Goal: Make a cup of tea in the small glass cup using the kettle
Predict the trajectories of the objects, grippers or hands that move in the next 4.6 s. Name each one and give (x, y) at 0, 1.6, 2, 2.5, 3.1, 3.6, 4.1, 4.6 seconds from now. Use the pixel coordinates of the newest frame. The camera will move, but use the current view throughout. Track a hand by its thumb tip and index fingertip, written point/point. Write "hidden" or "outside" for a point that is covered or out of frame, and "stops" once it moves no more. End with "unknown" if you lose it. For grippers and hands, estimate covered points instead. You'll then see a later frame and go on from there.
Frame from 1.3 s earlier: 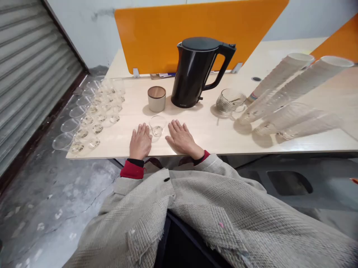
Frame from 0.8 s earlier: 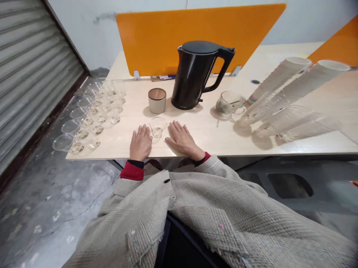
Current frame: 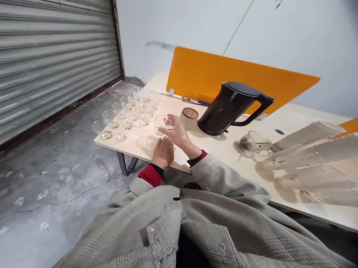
clear plastic cup: (164, 125) (141, 123) stops
stack of clear plastic cups: (291, 158) (291, 158) (291, 158) (291, 158) (291, 158) (291, 154) (271, 151) (269, 151)
left hand: (173, 147)/(173, 142) (171, 149)/(173, 140) (174, 144)/(174, 138) (176, 143)/(175, 137) stops
right hand: (157, 128)/(166, 114) (143, 132)/(147, 120) (215, 152)/(217, 146) outside (310, 156)/(320, 150) (294, 155)/(297, 154) (275, 152)/(273, 153) (333, 151)/outside

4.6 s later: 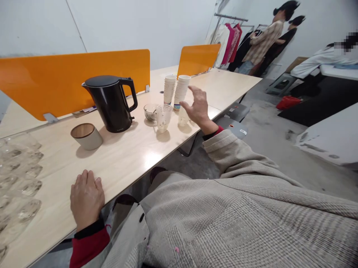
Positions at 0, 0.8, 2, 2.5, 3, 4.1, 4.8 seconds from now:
stack of clear plastic cups: hidden hidden (197, 114) (195, 113) (191, 115) (185, 121) (185, 121)
right hand: (177, 102)/(182, 88) (177, 114)/(182, 97) (189, 114)/(199, 104) (189, 118)/(197, 113) (185, 119)/(193, 115) (126, 147)/(124, 146) (86, 141)/(85, 125)

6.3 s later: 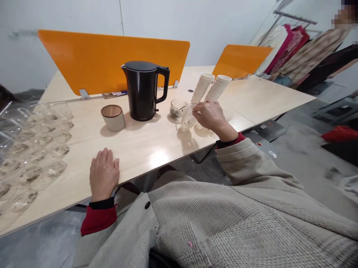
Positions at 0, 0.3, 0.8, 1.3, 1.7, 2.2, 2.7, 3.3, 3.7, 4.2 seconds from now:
clear plastic cup: hidden hidden hidden (200, 115) (201, 94) (122, 144) (118, 147) (115, 148) stops
right hand: (194, 112)/(191, 115) (198, 111)/(196, 115) (201, 113)/(200, 119) (203, 111)/(200, 113) (203, 99)/(198, 104) (129, 142)/(129, 148) (123, 147)/(124, 151) (121, 151)/(118, 149) (154, 122)/(154, 118) (169, 114)/(171, 110)

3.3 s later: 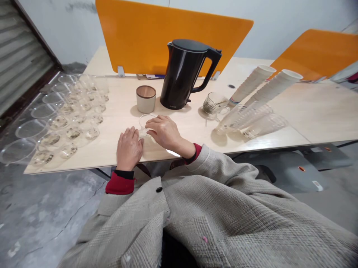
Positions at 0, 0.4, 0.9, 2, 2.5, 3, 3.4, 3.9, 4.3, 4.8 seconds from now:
beige ceramic tea canister: (146, 101) (146, 101) (146, 101) (145, 102) (174, 94) (152, 147) (151, 144) stops
round wooden lid: (146, 92) (146, 92) (146, 92) (145, 92) (181, 80) (154, 140) (151, 139) (150, 141) (150, 141) (171, 130)
left hand: (140, 140)/(138, 130) (141, 139)/(138, 130) (141, 138)/(137, 130) (141, 140)/(139, 131) (133, 137)/(131, 127) (131, 141)/(130, 134) (147, 157)/(138, 136) (152, 154)/(138, 134) (152, 154)/(138, 135) (155, 155)/(137, 135)
right hand: (147, 131)/(144, 129) (188, 108)/(189, 104) (204, 105)/(207, 100) (139, 103)/(146, 83) (171, 95)/(187, 60) (147, 156)/(152, 123) (143, 155)/(153, 123) (140, 151)/(150, 124) (140, 148)/(150, 128) (165, 142)/(173, 116)

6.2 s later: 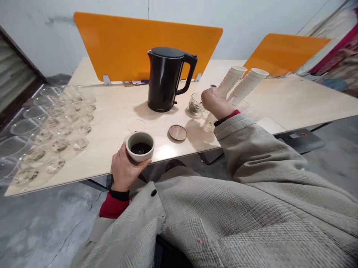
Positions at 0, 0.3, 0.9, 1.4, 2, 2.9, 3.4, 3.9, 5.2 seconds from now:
long golden spoon: (199, 103) (210, 87) (151, 136) (150, 146) (154, 131) (151, 131) (154, 113) (148, 116) hidden
right hand: (197, 99)/(204, 101) (226, 90)/(223, 89) (169, 127)/(165, 134) (159, 139)/(158, 145) (168, 122)/(168, 129) (165, 120)/(166, 127) (174, 107)/(170, 111) (166, 116)/(156, 121) unknown

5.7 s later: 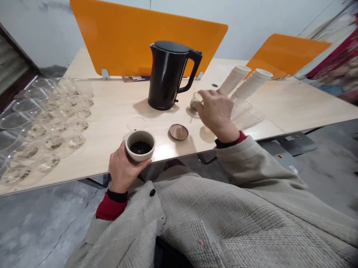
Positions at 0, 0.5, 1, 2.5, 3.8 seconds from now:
beige ceramic tea canister: (140, 148) (150, 152) (148, 154) (112, 103) (134, 108)
round wooden lid: (178, 132) (175, 131) (143, 148) (107, 90) (133, 99)
left hand: (148, 158)/(126, 140) (158, 163)/(136, 143) (156, 161)/(139, 142) (121, 111)/(102, 94) (129, 119)/(119, 99)
right hand: (194, 103)/(195, 99) (173, 133)/(173, 122) (147, 162)/(139, 133) (166, 129)/(160, 126) (149, 138)/(143, 128)

